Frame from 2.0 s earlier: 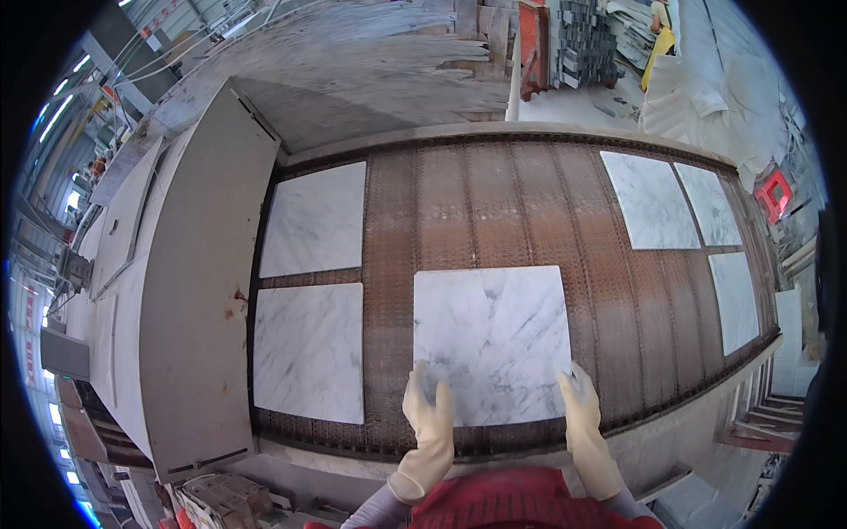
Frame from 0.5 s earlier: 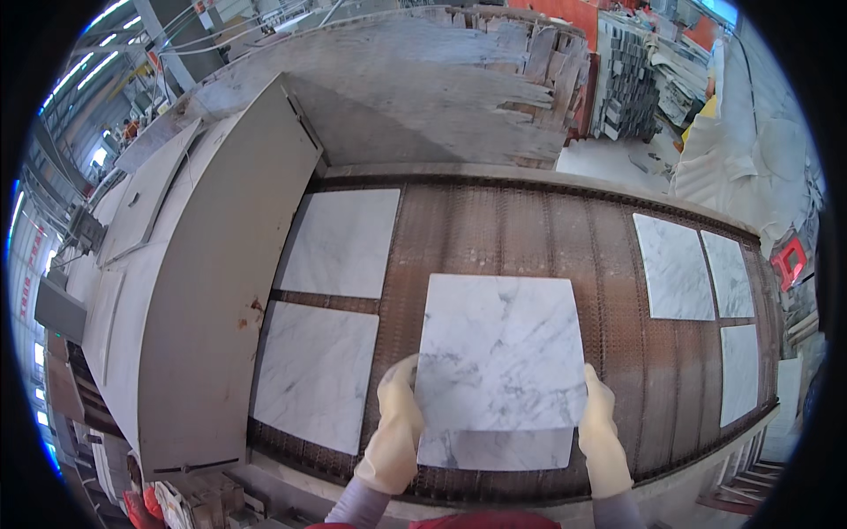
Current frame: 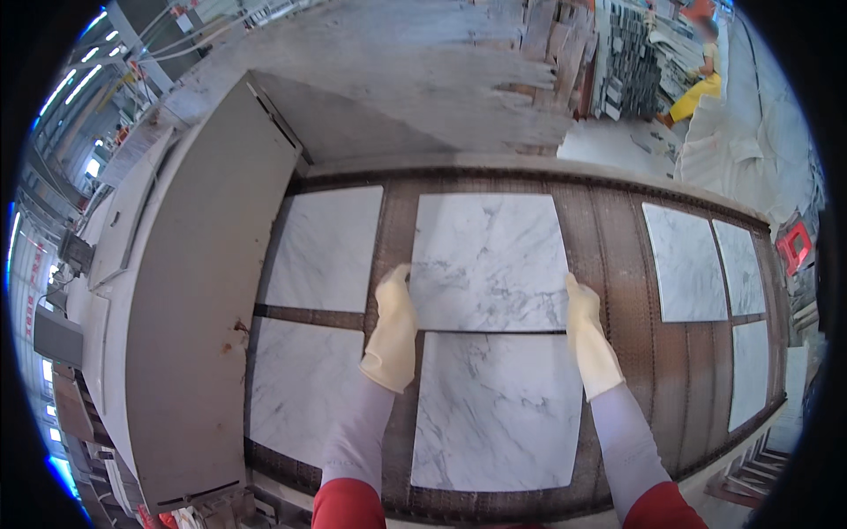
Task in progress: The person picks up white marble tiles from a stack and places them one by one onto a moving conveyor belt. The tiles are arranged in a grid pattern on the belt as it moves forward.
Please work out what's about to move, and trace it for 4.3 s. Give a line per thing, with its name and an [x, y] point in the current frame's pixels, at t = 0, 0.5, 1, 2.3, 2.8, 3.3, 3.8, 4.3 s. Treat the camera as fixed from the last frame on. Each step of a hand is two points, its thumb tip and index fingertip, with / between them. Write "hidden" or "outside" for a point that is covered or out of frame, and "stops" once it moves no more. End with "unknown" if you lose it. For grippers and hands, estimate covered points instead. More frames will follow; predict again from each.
white marble tile: [496, 411] [496, 411] [495, 407] [462, 435] stops
white marble tile: [686, 264] [686, 264] [686, 264] [686, 264] [686, 264] [678, 262] [663, 270] [624, 263]
left hand: [405, 267]/[414, 266] [409, 371]/[401, 351] [452, 425]/[426, 405] [432, 416]/[421, 390] [632, 366]/[622, 344] [661, 292]/[649, 271] [613, 264]/[599, 268] [565, 272]/[551, 278]
right hand: [569, 275]/[563, 285] [585, 273]/[585, 269] [558, 406]/[576, 385] [582, 430]/[598, 404] [698, 338]/[700, 323] [696, 292]/[708, 281] [700, 285]/[689, 297] [668, 277]/[660, 290]

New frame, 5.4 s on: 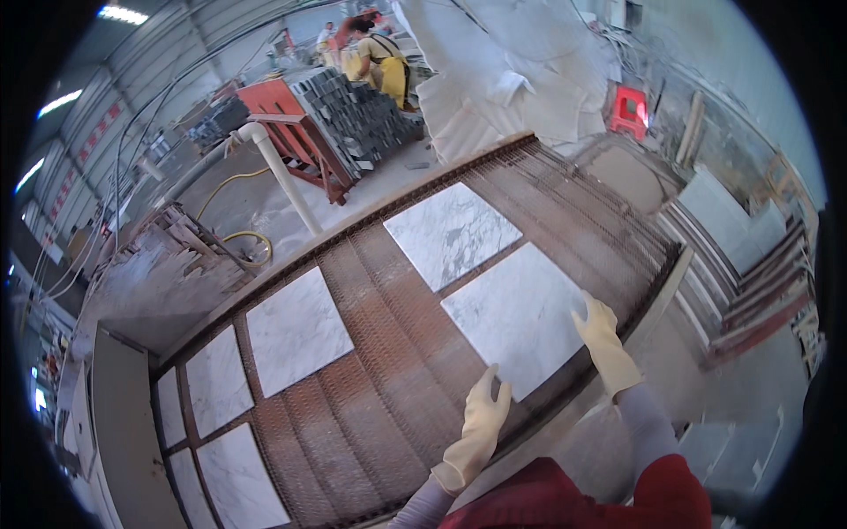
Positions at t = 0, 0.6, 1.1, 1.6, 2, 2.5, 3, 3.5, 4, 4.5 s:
white marble tile: [519, 317] [525, 318] [471, 372] [337, 441] [329, 447] [326, 452] [328, 447] [325, 449] [317, 435] [317, 435]
left hand: [507, 383]/[491, 367] [481, 356]/[461, 359] [392, 422]/[392, 415] [277, 492]/[281, 483] [273, 488]/[279, 480] [275, 483]/[278, 476] [270, 474]/[273, 468] [270, 477]/[275, 472] [276, 431]/[271, 427] [427, 294]/[412, 290]
right hand: [575, 315]/[586, 293] [574, 292]/[583, 298] [542, 343]/[544, 353] [394, 421]/[408, 425] [379, 438]/[402, 433] [382, 441]/[391, 438] [383, 445]/[394, 437] [382, 461]/[394, 438] [400, 416]/[392, 400] [498, 256]/[504, 241]

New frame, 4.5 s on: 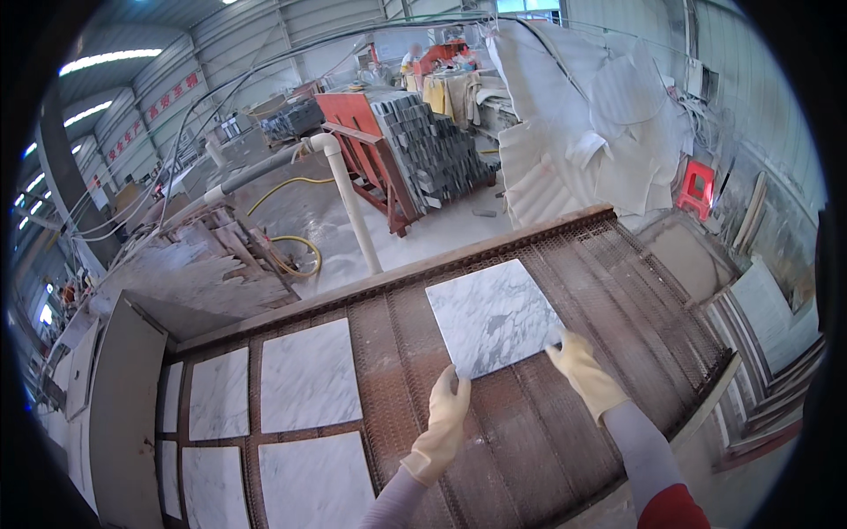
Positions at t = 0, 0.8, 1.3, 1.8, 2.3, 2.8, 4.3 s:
white marble tile with heavy grey veins: [495, 317] [481, 327] [432, 345] [427, 349] [418, 369] stops
left hand: [465, 377]/[450, 366] [430, 349]/[429, 350] [383, 382]/[383, 385] [356, 416]/[356, 406] [363, 454]/[369, 440] outside/[554, 518] [757, 440]/[751, 445]
right hand: [547, 348]/[557, 332] [539, 319]/[546, 336] [493, 333]/[504, 347] [491, 342]/[499, 352] [591, 377]/[578, 376] [633, 513]/[624, 503] unknown

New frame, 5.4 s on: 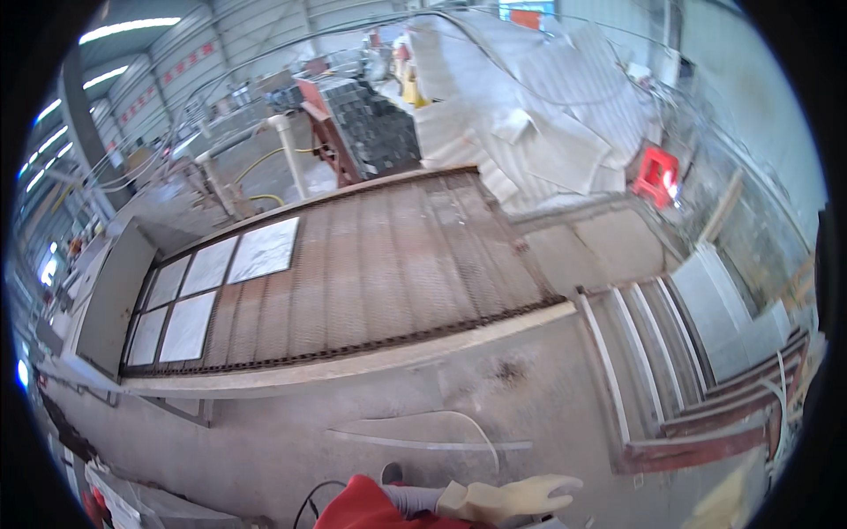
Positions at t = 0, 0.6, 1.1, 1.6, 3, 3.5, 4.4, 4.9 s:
loose yellow rubber glove: [728, 497] [287, 382] [219, 447] [138, 462] hidden hidden hidden hidden
left hand: [566, 501]/[576, 481] [274, 404]/[266, 385] [209, 457]/[211, 449] [119, 461]/[131, 467] [89, 464]/[90, 463] [180, 405]/[187, 409] [389, 451]/[402, 454] [543, 439]/[549, 442]
right hand: [738, 509]/[725, 505] [291, 371]/[283, 383] [189, 403]/[194, 405] [188, 379]/[192, 385] [159, 428]/[162, 430] [262, 439]/[266, 432] [442, 471]/[448, 462] [578, 454]/[576, 453]

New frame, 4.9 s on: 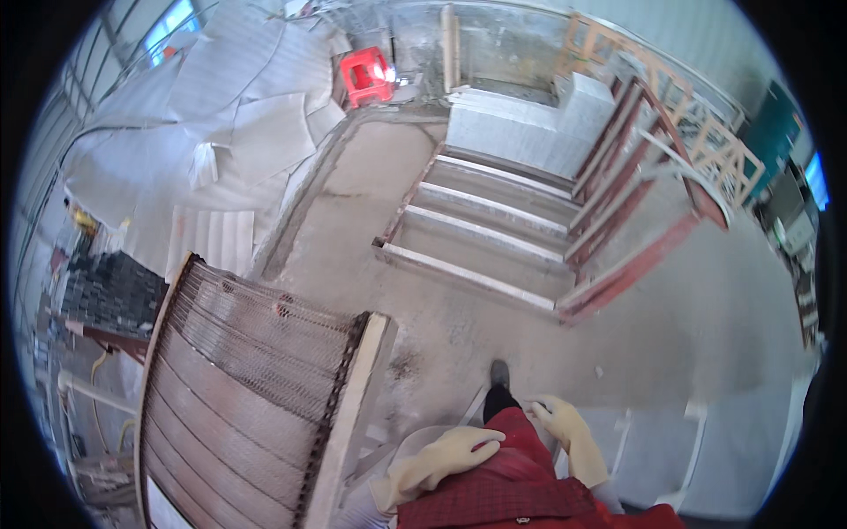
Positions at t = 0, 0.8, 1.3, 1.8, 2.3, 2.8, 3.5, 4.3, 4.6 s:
left hand: [497, 446]/[504, 434] [441, 243]/[440, 237] [343, 226]/[342, 228] [275, 195]/[278, 197] [294, 150]/[301, 152] [330, 109]/[337, 115] [400, 70]/[406, 75] [453, 44]/[457, 49] [468, 51]/[471, 57]
right hand: [537, 404]/[532, 399] [457, 241]/[454, 245] [348, 223]/[346, 231] [303, 205]/[303, 211] [345, 180]/[350, 185] [380, 184]/[386, 193] [431, 131]/[431, 140] [439, 111]/[439, 116] [456, 110]/[455, 114]

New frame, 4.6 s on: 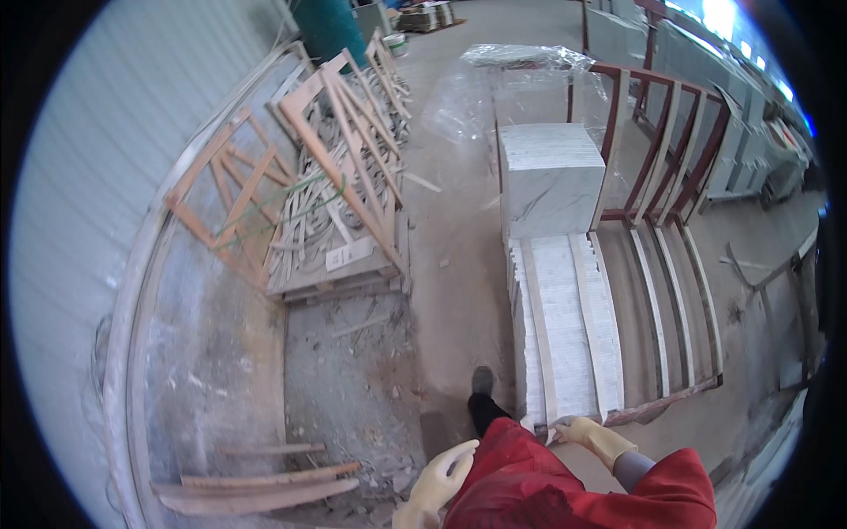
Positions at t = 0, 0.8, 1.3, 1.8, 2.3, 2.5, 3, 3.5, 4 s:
bundle of white marble tiles: hidden [557, 199] [557, 199] [550, 198] [552, 204] [554, 203] [560, 210] [546, 271] [522, 442]
left hand: [467, 455]/[470, 443] [492, 269]/[498, 272] [500, 227]/[505, 229] [509, 207]/[499, 198] [514, 213]/[503, 194] [518, 207]/[514, 191] [526, 216]/[521, 198] [509, 244]/[520, 233] [519, 384]/[551, 383]
right hand: [553, 426]/[548, 428] [602, 179]/[611, 189] [600, 167]/[606, 182] [601, 172]/[604, 185] [604, 179]/[607, 190] [604, 176]/[603, 185] [619, 174]/[595, 183] [620, 295]/[596, 287] outside/[536, 501]

